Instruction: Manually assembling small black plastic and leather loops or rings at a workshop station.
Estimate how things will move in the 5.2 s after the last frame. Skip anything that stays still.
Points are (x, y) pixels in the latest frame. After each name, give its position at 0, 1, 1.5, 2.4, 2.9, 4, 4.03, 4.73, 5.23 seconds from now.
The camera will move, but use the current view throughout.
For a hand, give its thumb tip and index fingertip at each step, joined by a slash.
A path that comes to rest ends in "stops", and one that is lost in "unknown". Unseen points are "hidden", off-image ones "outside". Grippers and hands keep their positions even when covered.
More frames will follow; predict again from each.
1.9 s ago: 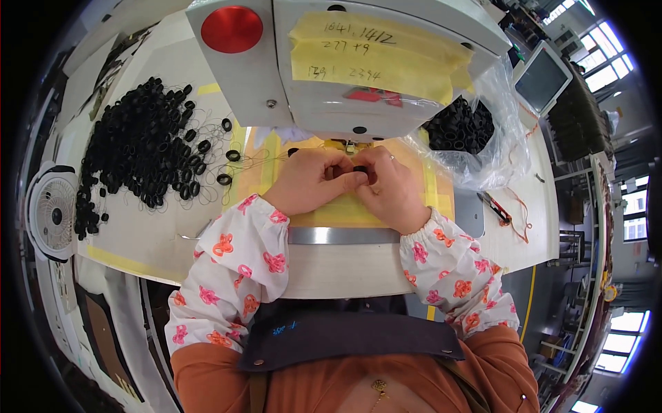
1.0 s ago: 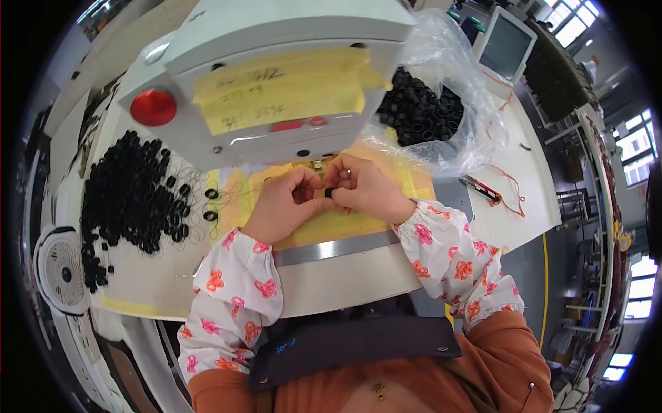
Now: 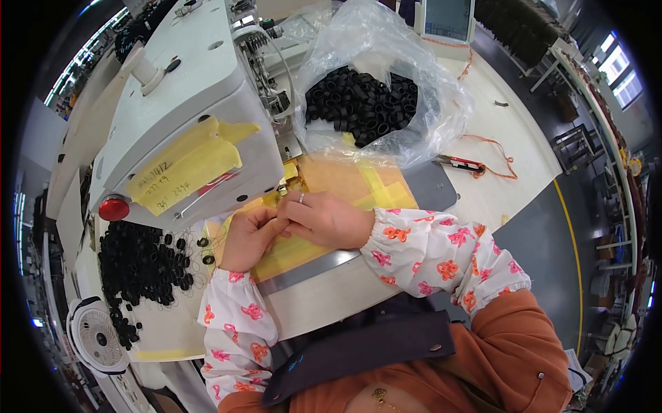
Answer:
small black leather loop: (289, 212) (293, 194) (294, 190) (292, 192) (289, 185) (305, 242) (303, 237) (293, 194) (295, 194)
left hand: (286, 218)/(287, 222) (288, 204)/(281, 199) (283, 196)/(278, 193) (279, 200)/(273, 196) (280, 192)/(272, 195) (284, 214)/(289, 210) (284, 214)/(287, 210) (288, 204)/(282, 201) (280, 200)/(276, 198)
right hand: (289, 230)/(288, 221) (297, 201)/(299, 193) (298, 189)/(301, 186) (296, 189)/(301, 183) (294, 183)/(299, 178) (309, 257)/(305, 250) (306, 249)/(303, 242) (297, 195)/(299, 189) (298, 190)/(299, 187)

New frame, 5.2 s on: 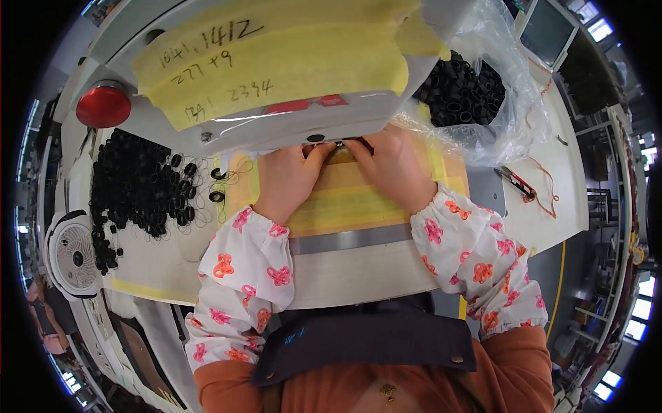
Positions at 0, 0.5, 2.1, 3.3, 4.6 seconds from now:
small black leather loop: (339, 144) (339, 141) (249, 168) stops
small black leather loop: hidden hidden hidden (364, 134) (352, 153)
left hand: (327, 145)/(321, 141) (330, 142)/(317, 139) (241, 161)/(236, 173) (327, 148)/(311, 131) (320, 141)/(316, 137)
right hand: (353, 141)/(356, 138) (354, 138)/(360, 134) (389, 108)/(397, 102) (379, 130)/(374, 113) (354, 158)/(347, 147)

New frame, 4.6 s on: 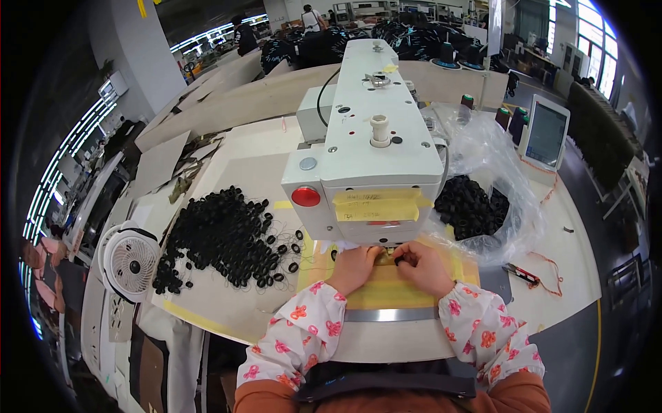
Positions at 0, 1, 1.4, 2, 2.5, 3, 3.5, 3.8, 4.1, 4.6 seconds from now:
small black leather loop: (399, 260) (392, 256) (389, 254) (390, 250) (390, 249) (389, 250) (389, 246) (390, 250) (391, 258) (394, 269)
left hand: (378, 250)/(375, 248) (386, 269)/(381, 265) (385, 258)/(381, 253) (385, 252)/(378, 251) (383, 250)/(377, 248) (382, 252)/(378, 250) (382, 248)/(376, 247) (381, 265)/(383, 258) (384, 270)/(388, 262) (383, 260)/(384, 254)
right hand: (400, 264)/(396, 256) (393, 274)/(390, 267) (395, 258)/(398, 251) (401, 251)/(402, 247) (400, 249)/(405, 247) (399, 251)/(405, 249) (397, 247)/(404, 246) (394, 256)/(403, 251) (392, 260)/(397, 258) (393, 281)/(392, 275)

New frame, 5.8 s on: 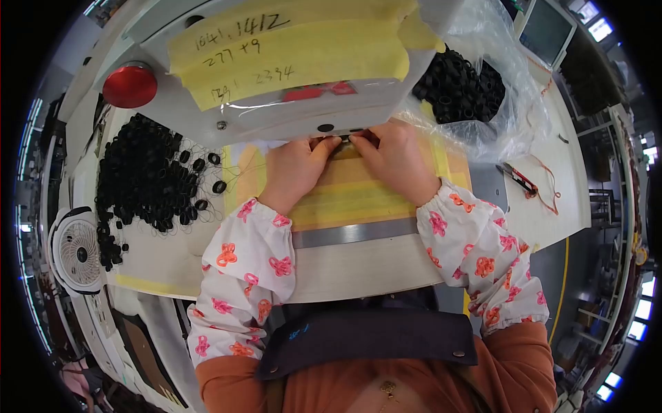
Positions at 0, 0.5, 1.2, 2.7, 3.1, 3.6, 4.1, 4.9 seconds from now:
small black leather loop: (344, 138) (347, 137) (343, 136) (258, 163) stops
left hand: (335, 138)/(327, 137) (333, 138)/(325, 135) (335, 137)/(324, 138) (332, 145)/(319, 127) (335, 137)/(332, 132) (351, 158)/(339, 152) (353, 165)/(344, 160) (338, 146)/(329, 142)
right hand: (358, 137)/(364, 136) (362, 137)/(365, 132) (355, 134)/(361, 130) (438, 87)/(443, 80) (438, 82)/(438, 72) (357, 159)/(347, 139) (355, 168)/(346, 156) (355, 147)/(359, 137)

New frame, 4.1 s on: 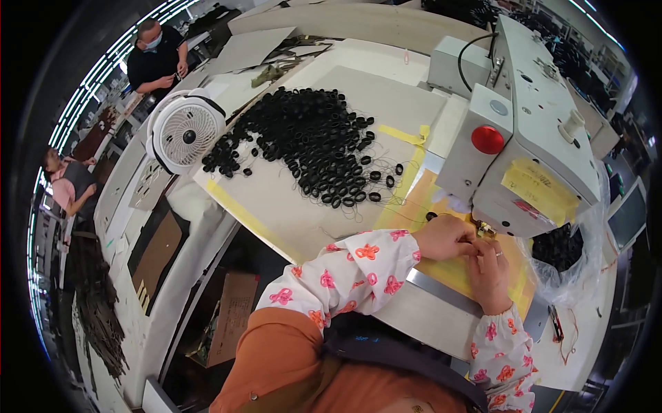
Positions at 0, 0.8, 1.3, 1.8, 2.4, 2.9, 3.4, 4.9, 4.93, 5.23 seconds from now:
small black leather loop: (472, 235) (472, 232) (472, 229) (472, 228) (468, 227) (468, 216) hidden (469, 231) stops
left hand: (473, 250)/(467, 244) (469, 233)/(463, 225) (469, 227)/(464, 223) (468, 225)/(463, 222) (467, 228)/(461, 224) (466, 222)/(456, 216) (473, 260)/(473, 258) (464, 234)/(458, 229) (463, 235)/(456, 230) (469, 229)/(464, 225)
right hand: (474, 253)/(476, 242) (478, 240)/(484, 235) (485, 235)/(488, 235) (487, 234)/(490, 235) (484, 232)/(487, 235) (484, 225)/(487, 228) (483, 240)/(486, 241) (481, 238)/(487, 237) (482, 238)/(487, 237) (487, 236)/(489, 236)

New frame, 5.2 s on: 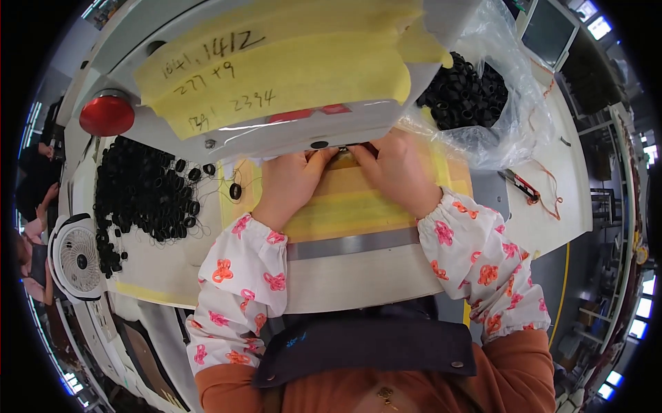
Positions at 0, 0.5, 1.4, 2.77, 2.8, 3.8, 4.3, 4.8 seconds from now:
small black leather loop: (342, 149) (343, 147) (343, 138) (261, 171) stops
small black leather loop: hidden hidden hidden hidden hidden (355, 165) (342, 165) (341, 167)
left hand: (331, 150)/(325, 147) (330, 150)/(323, 145) (334, 141)/(323, 143) (333, 149)/(321, 141) (335, 149)/(324, 142) (338, 167)/(330, 170) (333, 165)/(337, 160) (333, 177)/(328, 169)
right hand: (357, 145)/(360, 143) (359, 144)/(363, 139) (357, 138)/(361, 134) (427, 76)/(429, 70) (430, 74)/(431, 67) (357, 167)/(354, 151) (345, 173)/(341, 159) (349, 169)/(345, 156)

